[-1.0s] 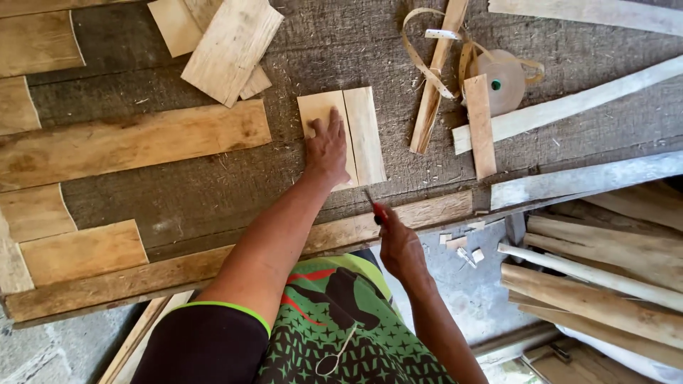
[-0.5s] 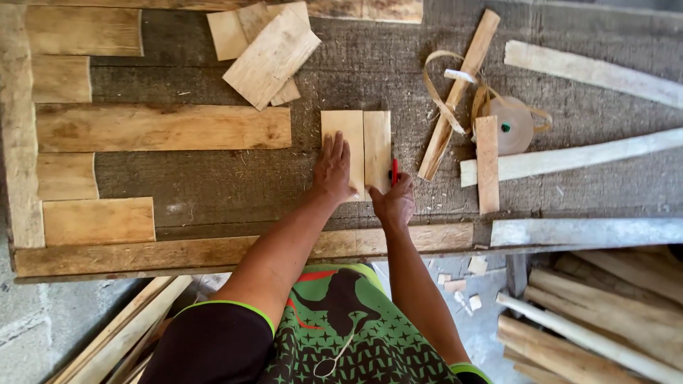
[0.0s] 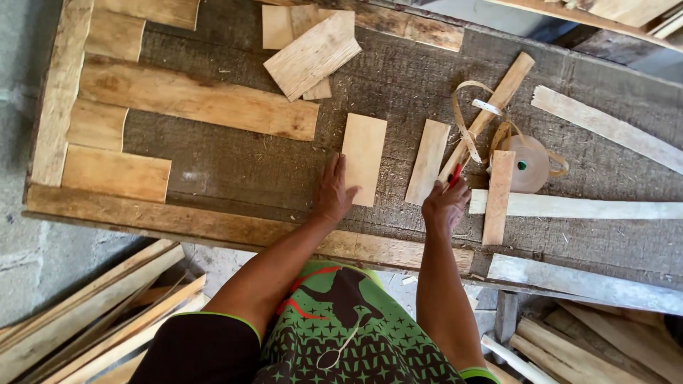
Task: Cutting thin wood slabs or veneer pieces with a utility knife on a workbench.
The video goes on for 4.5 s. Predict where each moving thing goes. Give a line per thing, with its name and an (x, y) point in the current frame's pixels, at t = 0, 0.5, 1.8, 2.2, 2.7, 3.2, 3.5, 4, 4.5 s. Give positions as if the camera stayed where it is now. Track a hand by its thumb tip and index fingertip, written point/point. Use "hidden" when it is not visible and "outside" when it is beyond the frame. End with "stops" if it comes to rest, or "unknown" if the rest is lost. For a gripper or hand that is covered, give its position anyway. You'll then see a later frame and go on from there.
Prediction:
red utility knife: (456, 175) (407, 160) stops
pale rectangular veneer piece: (363, 159) (360, 155) (382, 157) (391, 185) (390, 174) stops
veneer piece with a dark knot: hidden hidden (364, 156) (330, 137) (288, 143) (217, 154) (188, 148) (183, 134) (179, 133)
narrow pale veneer offcut: (428, 162) (430, 149) (431, 138) stops
left hand: (362, 190)/(341, 152) (336, 182)/(333, 174) (349, 185)/(350, 178) (319, 176)/(319, 169) (303, 183)/(298, 177) (218, 168)/(217, 167) (195, 162)/(195, 166) (181, 157)/(181, 158) (145, 160)/(133, 143)
right hand: (432, 185)/(461, 185) (404, 171)/(420, 147) (374, 188)/(401, 175) (377, 222)/(415, 199) (329, 180)/(337, 161) (255, 168)/(258, 142) (222, 185)/(219, 133) (212, 166)/(203, 117) (215, 160)/(206, 114)

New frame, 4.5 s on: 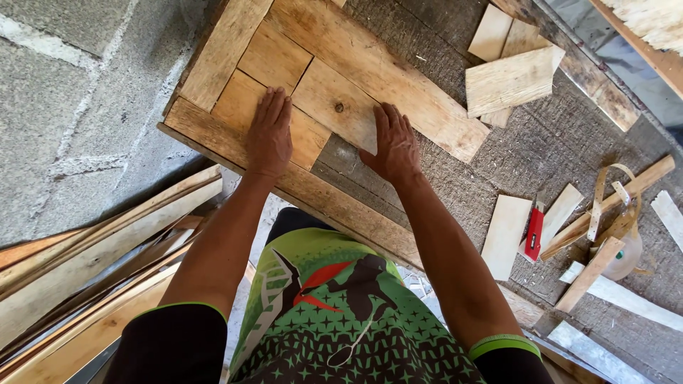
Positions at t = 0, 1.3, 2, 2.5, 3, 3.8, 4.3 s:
left hand: (289, 119)/(287, 95) (290, 118)/(293, 96) (291, 114)/(294, 96) (289, 116)/(293, 96) (324, 149)/(290, 93) (322, 147)/(292, 92) (328, 143)/(292, 93)
right hand: (361, 153)/(380, 104) (378, 128)/(379, 132) (364, 154)/(402, 125) (364, 152)/(404, 120) (362, 151)/(402, 120) (362, 151)/(401, 120) (392, 157)/(422, 133)

